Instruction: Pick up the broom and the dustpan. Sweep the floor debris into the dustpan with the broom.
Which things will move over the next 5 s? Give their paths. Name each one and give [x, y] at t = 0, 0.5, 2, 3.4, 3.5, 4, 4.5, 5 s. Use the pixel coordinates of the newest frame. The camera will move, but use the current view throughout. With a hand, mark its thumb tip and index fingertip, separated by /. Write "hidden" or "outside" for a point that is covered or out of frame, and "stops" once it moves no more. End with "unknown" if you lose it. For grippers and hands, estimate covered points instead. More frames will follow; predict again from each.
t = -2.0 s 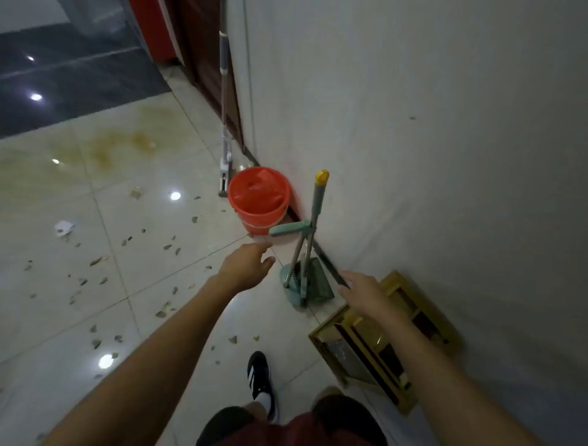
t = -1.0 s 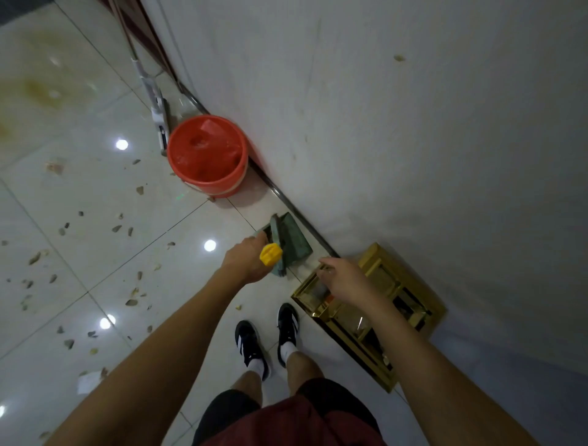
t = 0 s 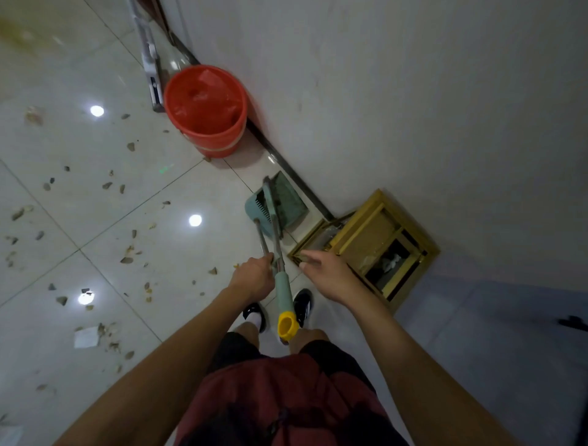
green broom with yellow handle tip: [277, 250] [298, 273] [304, 264] [197, 334] [179, 342] [134, 344] [235, 281] [264, 265]
green long-handled dustpan: [275, 207] [286, 214] [246, 238] [92, 366] [82, 370] [44, 378] [131, 300] [173, 268]
left hand: [278, 274]/[272, 263] [293, 298]/[292, 279] [275, 302]/[270, 287] outside/[80, 418] outside/[67, 420] outside/[28, 419] [99, 369]/[109, 347] [143, 331]/[147, 315]
right hand: [301, 262]/[302, 249] [304, 299]/[303, 305] [334, 312]/[328, 313] [205, 375]/[207, 373] [188, 384]/[187, 385] [161, 380]/[152, 382] [248, 321]/[245, 323] [271, 301]/[272, 300]

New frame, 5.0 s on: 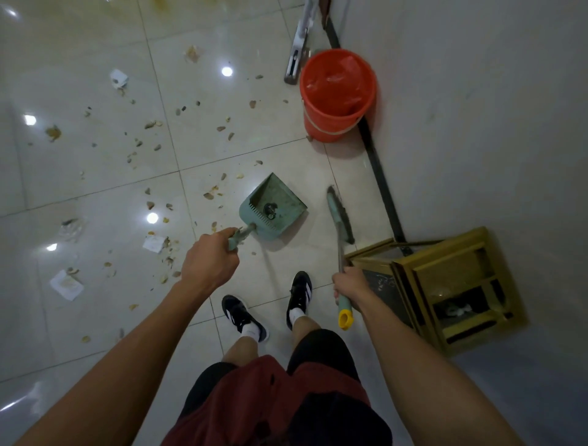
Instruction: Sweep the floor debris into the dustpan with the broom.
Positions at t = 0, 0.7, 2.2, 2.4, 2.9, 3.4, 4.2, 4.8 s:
green broom with yellow handle tip: [341, 246] [197, 255] [151, 269] [184, 284] [204, 269] [211, 240] [200, 214] [150, 195]
green long-handled dustpan: [272, 208] [110, 261] [115, 349] [163, 363] [209, 333] [218, 301] [213, 270] [171, 252]
paper scraps and peel debris: [152, 189] [152, 189] [152, 189] [152, 189] [152, 189] [152, 189] [152, 189] [141, 203]
left hand: [232, 246]/[239, 235] [92, 313]/[101, 297] [150, 393]/[144, 377] [197, 400]/[191, 385] [241, 362]/[237, 354] [255, 301]/[248, 301] [250, 276]/[246, 275] [210, 263]/[203, 268]
right hand: [336, 282]/[335, 281] [207, 286]/[205, 287] [184, 255]/[184, 254] [216, 258]/[214, 258] [231, 242]/[230, 244] [220, 196]/[220, 202] [200, 159]/[204, 162] [168, 145]/[169, 149]

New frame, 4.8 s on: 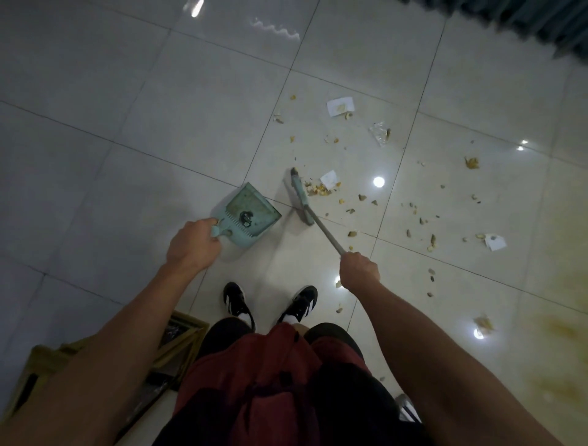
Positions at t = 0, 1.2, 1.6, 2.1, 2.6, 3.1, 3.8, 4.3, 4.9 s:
green broom with yellow handle tip: [319, 223] [241, 92] [250, 51] [256, 45] [265, 83] [284, 131] [300, 43] outside [342, 17]
green long-handled dustpan: [247, 216] [172, 82] [188, 36] [202, 19] [202, 34] [232, 61] outside outside outside
paper scraps and peel debris: [363, 193] [363, 168] [363, 168] [363, 162] [359, 174] [363, 186] [369, 182] [369, 182] [371, 52]
left hand: [210, 242]/[220, 231] [142, 96]/[148, 91] [151, 42]/[163, 43] [165, 20]/[181, 23] [173, 20]/[184, 29] [200, 47]/[217, 53] outside outside outside
right hand: [349, 264]/[349, 261] [259, 132]/[262, 136] [258, 83]/[262, 88] [269, 79]/[271, 85] [257, 120]/[262, 125] [268, 162]/[274, 168] [285, 84]/[289, 93] [302, 25]/[304, 35] [328, 42]/[330, 51]

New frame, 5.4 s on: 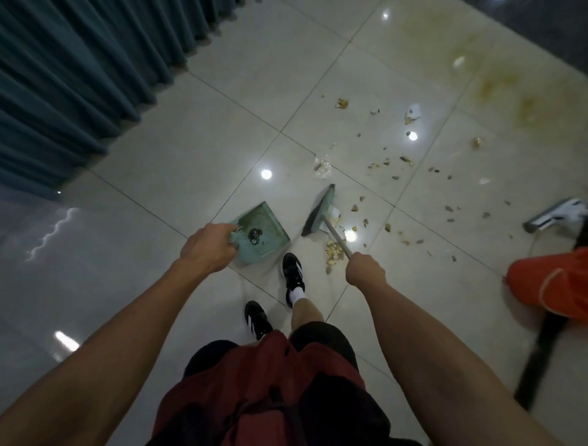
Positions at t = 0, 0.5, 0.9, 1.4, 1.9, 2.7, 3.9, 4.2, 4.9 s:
green broom with yellow handle tip: [332, 229] [318, 216] [295, 160] [326, 140] [374, 161] [319, 77] [358, 40] [350, 67] [345, 101]
green long-handled dustpan: [258, 235] [257, 230] [252, 179] [278, 135] [310, 119] [257, 49] outside [312, 3] [294, 40]
paper scraps and peel debris: [360, 211] [364, 206] [364, 206] [367, 188] [383, 184] [362, 110] [395, 80] [378, 91] [370, 117]
left hand: [227, 244]/[240, 234] [221, 238]/[235, 231] [214, 191]/[228, 186] [242, 134]/[254, 135] [276, 112]/[287, 114] [224, 48]/[234, 51] outside outside/[289, 1] [261, 23]/[273, 32]
right hand: [356, 266]/[355, 263] [342, 266]/[342, 264] [320, 201]/[320, 203] [351, 174]/[350, 175] [382, 199]/[381, 200] [327, 114]/[324, 121] [363, 72]/[363, 76] [346, 99]/[347, 105] [328, 138]/[330, 144]

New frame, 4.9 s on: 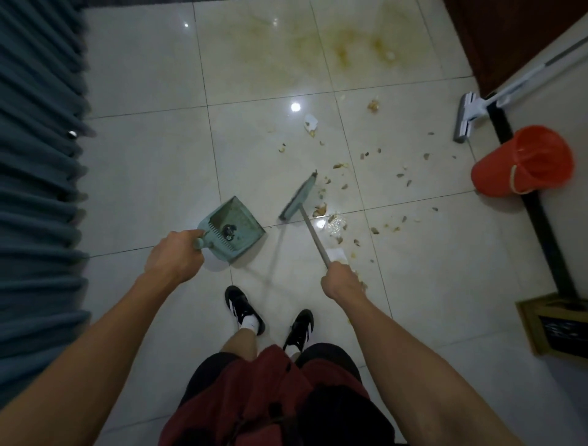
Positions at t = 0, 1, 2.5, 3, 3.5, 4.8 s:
green broom with yellow handle tip: [311, 227] [352, 235] [255, 69] [276, 91] [296, 112] [321, 70]
green long-handled dustpan: [231, 230] [275, 245] [209, 69] [219, 57] [230, 56] [284, 21]
paper scraps and peel debris: [345, 225] [364, 233] [323, 126] [314, 125] [318, 140] [350, 121]
left hand: [192, 250]/[205, 239] [230, 257]/[245, 249] [173, 69]/[184, 74] [195, 46]/[204, 52] [207, 44]/[216, 49] [258, 4]/[261, 11]
right hand: [330, 277]/[331, 274] [370, 282]/[367, 278] [279, 95]/[281, 101] [290, 121]/[290, 126] [296, 142]/[301, 146] [321, 101]/[320, 107]

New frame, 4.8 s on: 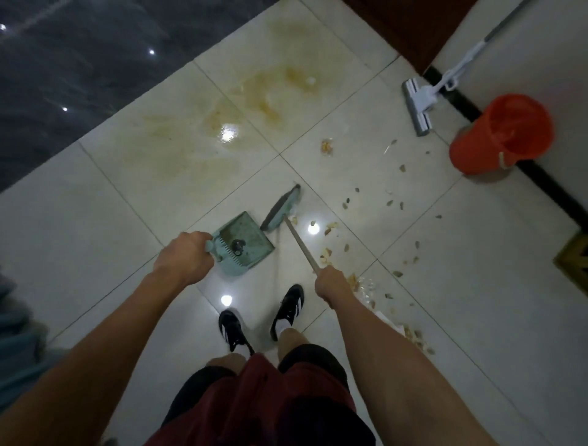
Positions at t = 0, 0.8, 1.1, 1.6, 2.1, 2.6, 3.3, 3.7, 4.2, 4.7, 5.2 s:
green broom with yellow handle tip: [298, 237] [319, 290] [309, 250] [315, 154] [336, 108] [343, 163] [371, 184] [398, 126] [427, 85] [429, 124] [407, 179]
green long-handled dustpan: [241, 245] [235, 251] [220, 239] [253, 157] [295, 93] [300, 105] [319, 112] [358, 77] [409, 49] [421, 62] [412, 96]
paper scraps and peel debris: [366, 285] [350, 319] [373, 290] [373, 290] [384, 194] [374, 225] [375, 230] [375, 291] [375, 291] [438, 200] [416, 215]
left hand: [202, 255]/[209, 254] [208, 244]/[216, 239] [197, 230]/[202, 230] [216, 159]/[228, 161] [258, 89]/[261, 95] [276, 88]/[280, 96] [300, 89]/[306, 97] [330, 51]/[334, 59] [378, 27]/[383, 35] [397, 37]/[402, 45] [401, 67]/[403, 79]
right hand: [323, 282]/[322, 283] [323, 344]/[326, 339] [316, 306]/[320, 302] [329, 203]/[326, 205] [351, 146]/[349, 150] [342, 208]/[339, 212] [343, 233]/[346, 235] [383, 167]/[383, 170] [424, 122]/[420, 124] [413, 161]/[411, 166] [379, 206]/[378, 211]

